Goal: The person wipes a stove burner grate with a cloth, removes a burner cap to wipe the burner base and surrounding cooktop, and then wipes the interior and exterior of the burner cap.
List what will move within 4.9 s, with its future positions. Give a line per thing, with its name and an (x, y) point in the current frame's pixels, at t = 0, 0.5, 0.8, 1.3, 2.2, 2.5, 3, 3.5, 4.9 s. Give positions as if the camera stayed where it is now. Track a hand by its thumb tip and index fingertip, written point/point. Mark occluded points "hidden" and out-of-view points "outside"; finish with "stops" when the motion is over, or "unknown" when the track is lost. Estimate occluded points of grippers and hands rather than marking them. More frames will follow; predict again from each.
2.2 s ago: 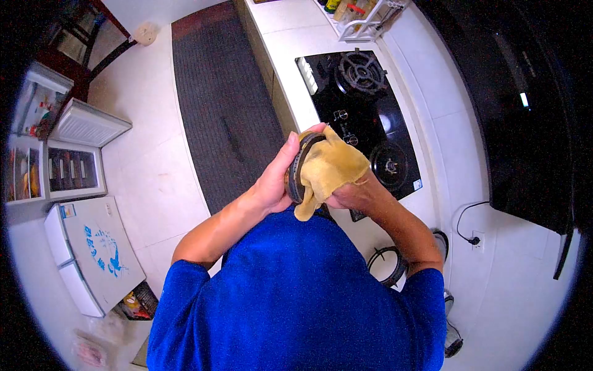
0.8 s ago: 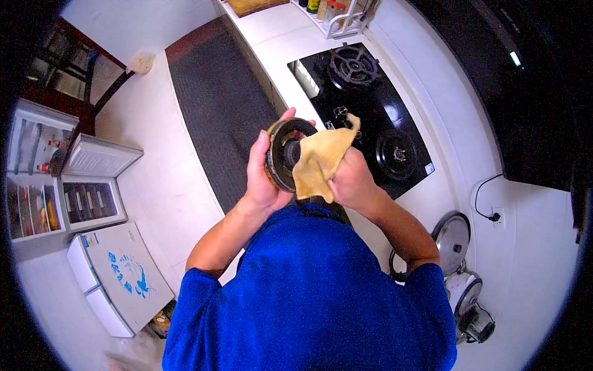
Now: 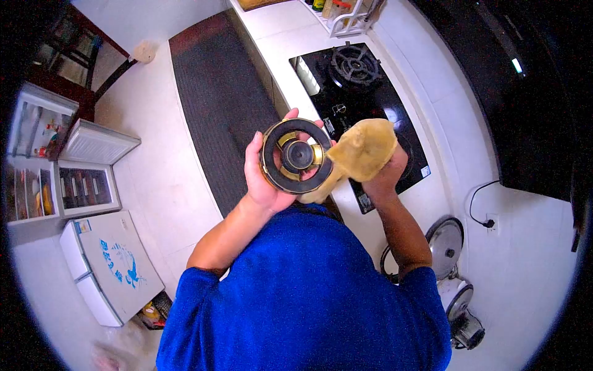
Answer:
round black and brass burner cap: (296, 156) (304, 167) (298, 160) (302, 166) (321, 147) (317, 139) (303, 141) (296, 139) (295, 160)
yellow cleaning cloth: (359, 153) (319, 160) (353, 146) (307, 167) (335, 146) (342, 156) (341, 123) (348, 154) (326, 146)
left hand: (254, 129)/(301, 111) (285, 136)/(321, 132) (258, 126)/(305, 114) (275, 143)/(308, 134) (301, 114)/(326, 109) (291, 107)/(325, 101) (278, 108)/(314, 104) (268, 109)/(303, 104) (276, 123)/(319, 137)
right hand: (347, 152)/(357, 133) (317, 171)/(321, 160) (348, 141)/(350, 126) (303, 169)/(302, 126) (344, 135)/(339, 116) (345, 139)/(337, 144) (368, 112)/(349, 110) (356, 141)/(342, 134) (307, 157)/(311, 129)

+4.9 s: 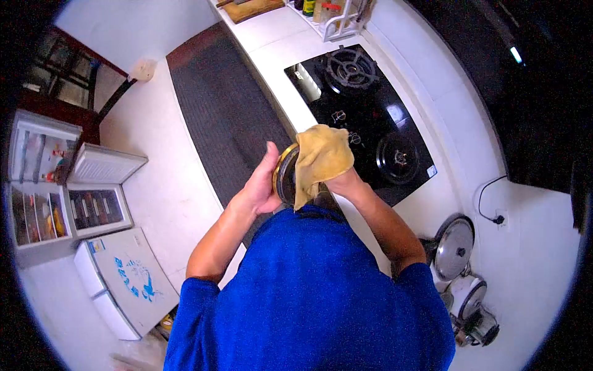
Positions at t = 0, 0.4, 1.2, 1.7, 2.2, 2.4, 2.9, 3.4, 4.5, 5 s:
round black and brass burner cap: (291, 176) (296, 164) (312, 164) (312, 173) (311, 148) (311, 152) (307, 162) (310, 168) (330, 172) (332, 167)
yellow cleaning cloth: (321, 160) (328, 162) (346, 167) (349, 177) (352, 159) (354, 164) (341, 172) (354, 180) (379, 191) (384, 167)
left hand: (269, 142)/(313, 151) (303, 172)/(292, 148) (324, 175)/(308, 158) (322, 190)/(315, 162) (306, 161)/(305, 120) (289, 148)/(311, 136) (285, 140)/(309, 140) (305, 162)/(298, 153) (323, 167)/(305, 158) (334, 168)/(316, 155)
right hand: (303, 171)/(305, 144) (311, 165)/(320, 144) (320, 168)/(326, 150) (313, 192)/(322, 163) (309, 178)/(325, 143) (319, 162)/(335, 133) (305, 185)/(329, 133) (341, 176)/(338, 136) (328, 207)/(350, 153) (350, 171)/(345, 141)

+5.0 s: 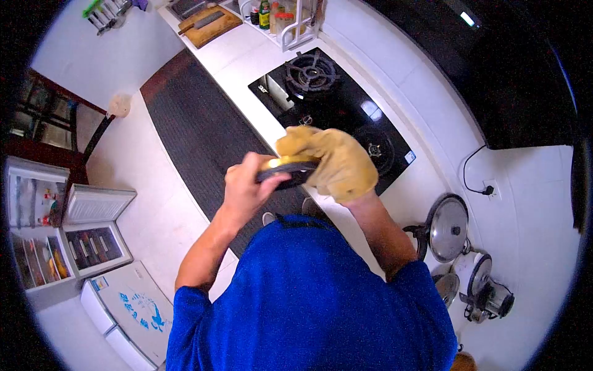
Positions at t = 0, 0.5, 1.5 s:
yellow cleaning cloth: (337, 162) (327, 181) (330, 174)
right hand: (304, 173)/(295, 145) (295, 197)/(295, 161) (287, 193)/(307, 161)

